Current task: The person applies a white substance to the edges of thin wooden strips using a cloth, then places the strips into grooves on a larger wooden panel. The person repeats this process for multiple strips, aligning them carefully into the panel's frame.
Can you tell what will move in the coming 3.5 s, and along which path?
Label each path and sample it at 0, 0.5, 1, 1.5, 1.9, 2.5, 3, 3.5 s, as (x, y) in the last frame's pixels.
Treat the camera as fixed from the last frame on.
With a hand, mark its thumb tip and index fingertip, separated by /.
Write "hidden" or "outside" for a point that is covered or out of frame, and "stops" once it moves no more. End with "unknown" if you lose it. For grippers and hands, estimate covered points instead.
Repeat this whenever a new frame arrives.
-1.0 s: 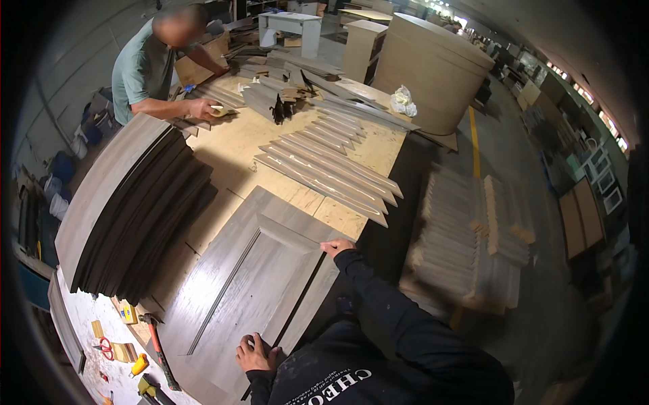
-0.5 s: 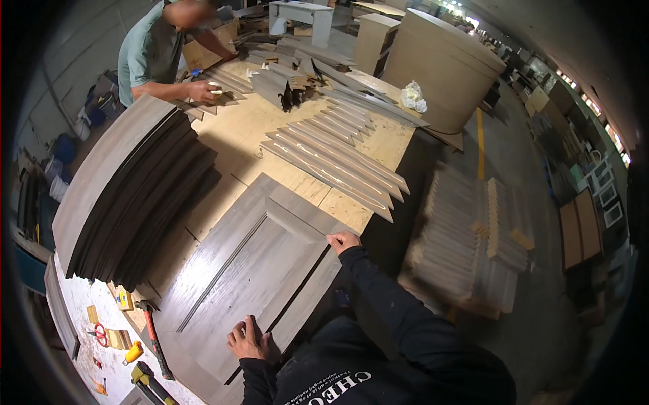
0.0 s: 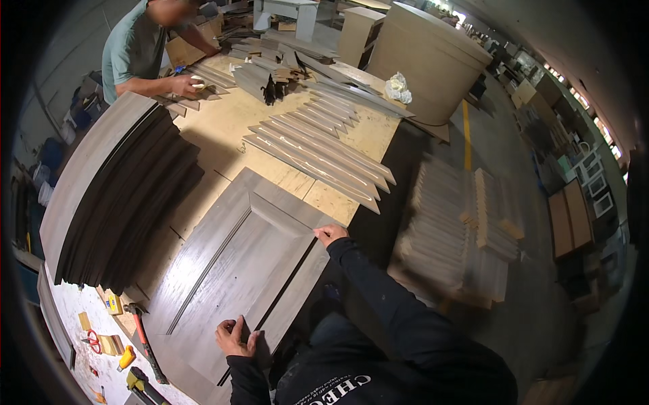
short mitred wooden strip: (313, 124) (313, 124) (313, 124) (314, 124) (324, 122) (327, 146) (327, 136) (339, 136)
left hand: (256, 335)/(240, 319) (250, 331)/(237, 325) (283, 300)/(277, 309) (289, 309)/(290, 315) (288, 305)/(284, 310) (296, 292)/(292, 297) (301, 307)/(298, 308) (318, 230)/(313, 228)
right hand: (316, 232)/(316, 231) (328, 233)/(329, 224) (356, 158)/(361, 156) (323, 142)/(334, 132) (335, 136)/(338, 126) (328, 157)/(340, 145) (326, 143)/(328, 143) (355, 157)/(322, 151)

